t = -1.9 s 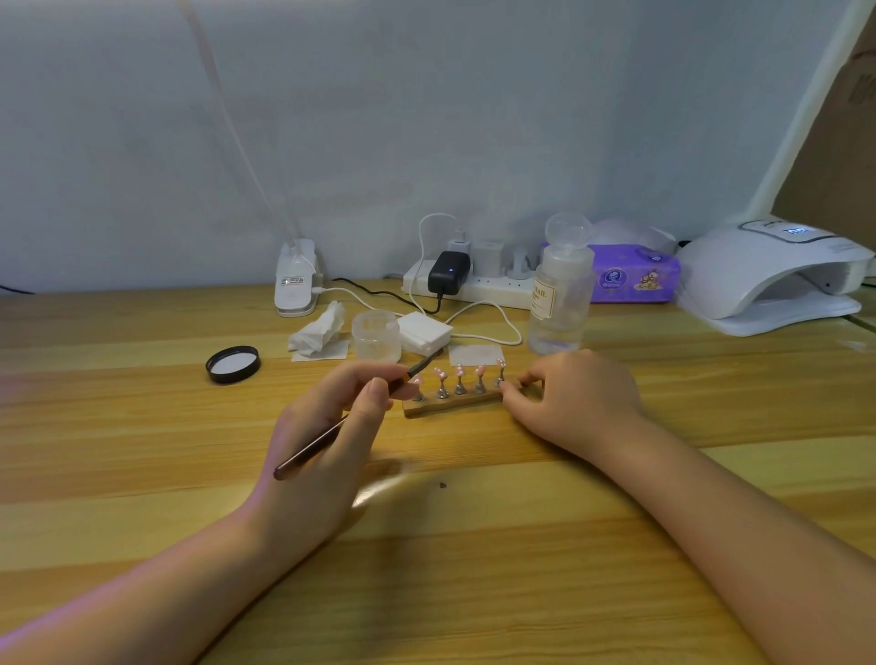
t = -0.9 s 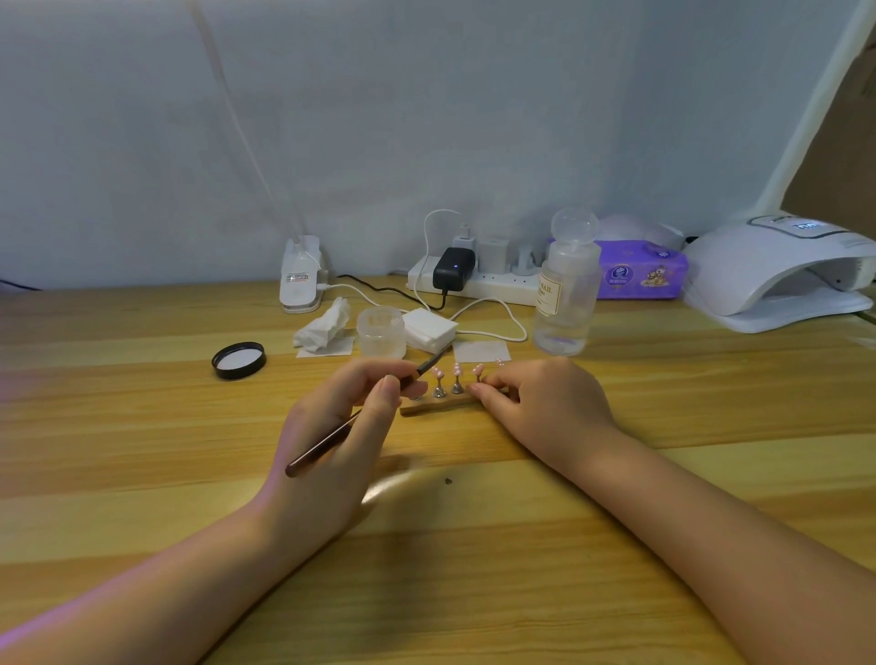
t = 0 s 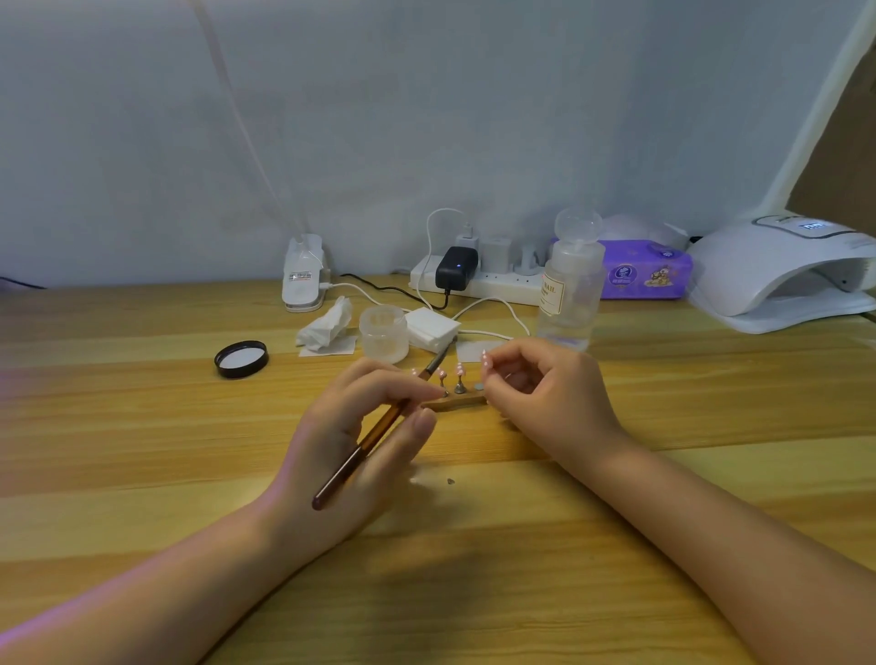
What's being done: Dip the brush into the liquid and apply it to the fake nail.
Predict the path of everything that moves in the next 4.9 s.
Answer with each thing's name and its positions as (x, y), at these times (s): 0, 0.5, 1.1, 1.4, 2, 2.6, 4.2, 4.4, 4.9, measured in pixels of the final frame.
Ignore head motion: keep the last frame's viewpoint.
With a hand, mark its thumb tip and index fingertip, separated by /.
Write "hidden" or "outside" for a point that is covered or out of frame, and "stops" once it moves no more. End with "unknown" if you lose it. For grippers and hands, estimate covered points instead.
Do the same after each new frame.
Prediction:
brown-handled nail brush: (385, 424) (405, 427) (393, 428) (404, 431) (391, 438) (392, 428) (396, 430) (391, 415) (385, 416)
left hand: (428, 406)/(444, 390) (428, 410)/(444, 373) (448, 400)/(455, 379) (432, 416)/(456, 385) (419, 415)/(445, 397) (417, 409)/(442, 387) (430, 410)/(448, 384) (418, 401)/(443, 366) (411, 400)/(437, 372)

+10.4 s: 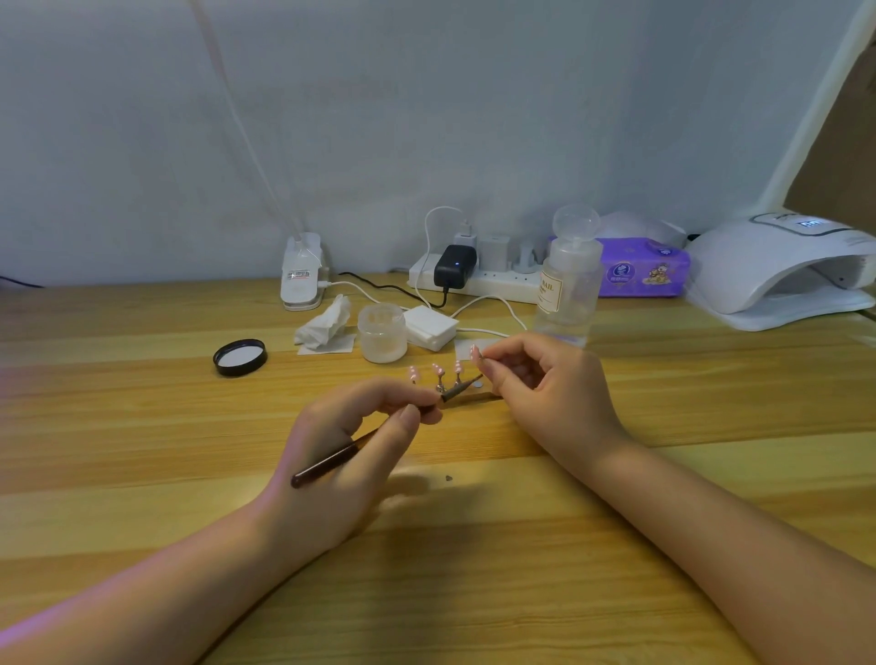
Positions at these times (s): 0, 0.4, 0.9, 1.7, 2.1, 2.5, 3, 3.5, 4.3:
brown-handled nail brush: (386, 431) (393, 420) (384, 407) (392, 412) (389, 419) (384, 418) (383, 407) (382, 406) (393, 423)
left hand: (417, 412)/(443, 398) (430, 410)/(443, 381) (415, 394)/(437, 366) (419, 400)/(440, 366) (424, 405)/(439, 380) (406, 396)/(438, 384) (405, 388)/(433, 365) (407, 386)/(435, 366) (429, 405)/(444, 377)

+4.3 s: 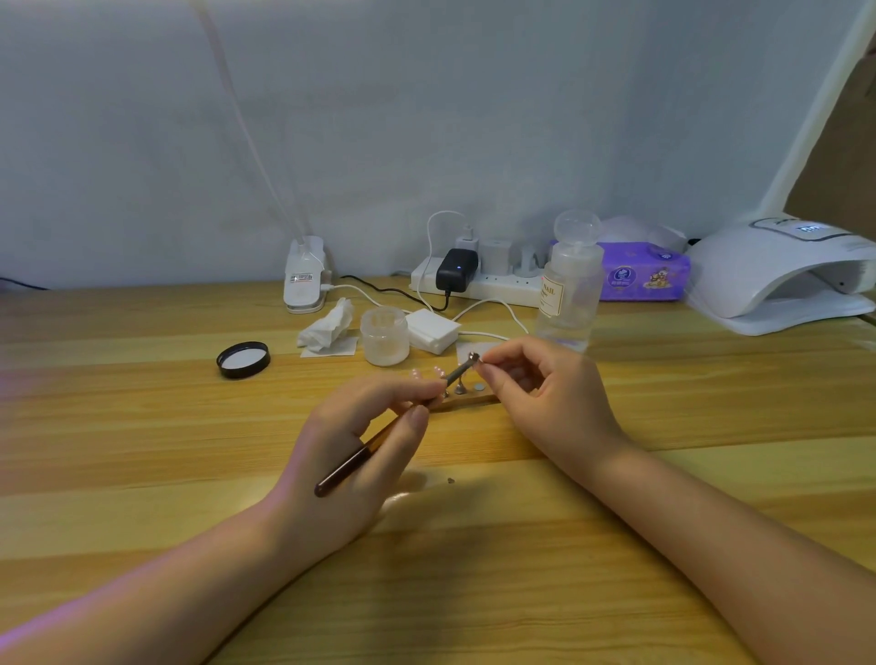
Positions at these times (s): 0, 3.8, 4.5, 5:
brown-handled nail brush: (396, 425) (378, 414) (387, 417) (406, 418)
pink fake nail on metal peg: (476, 361) (471, 383) stops
pink fake nail on metal peg: hidden (499, 373) (504, 352) (479, 356)
left hand: (431, 408)/(447, 380) (405, 394)/(433, 370) (416, 393)/(435, 364) (426, 406)/(450, 362)
right hand: (482, 368)/(477, 361) (491, 374)/(497, 381) (499, 354)/(499, 355) (484, 362)/(480, 346)

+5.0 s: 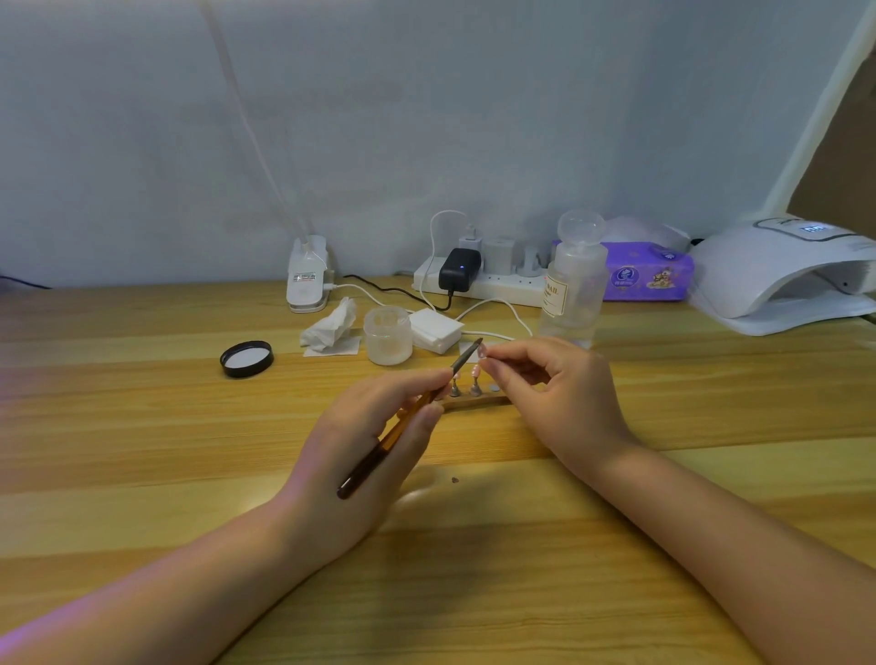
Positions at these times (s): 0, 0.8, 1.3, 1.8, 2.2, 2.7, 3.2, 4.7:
brown-handled nail brush: (411, 417) (400, 429) (395, 415) (386, 403) (398, 424) (401, 427) (388, 407) (382, 407)
left hand: (431, 405)/(455, 361) (426, 409)/(454, 384) (422, 394)/(456, 366) (410, 386)/(438, 360) (424, 406)/(452, 387) (435, 408)/(452, 388) (411, 391)/(436, 377) (406, 384)/(435, 364)

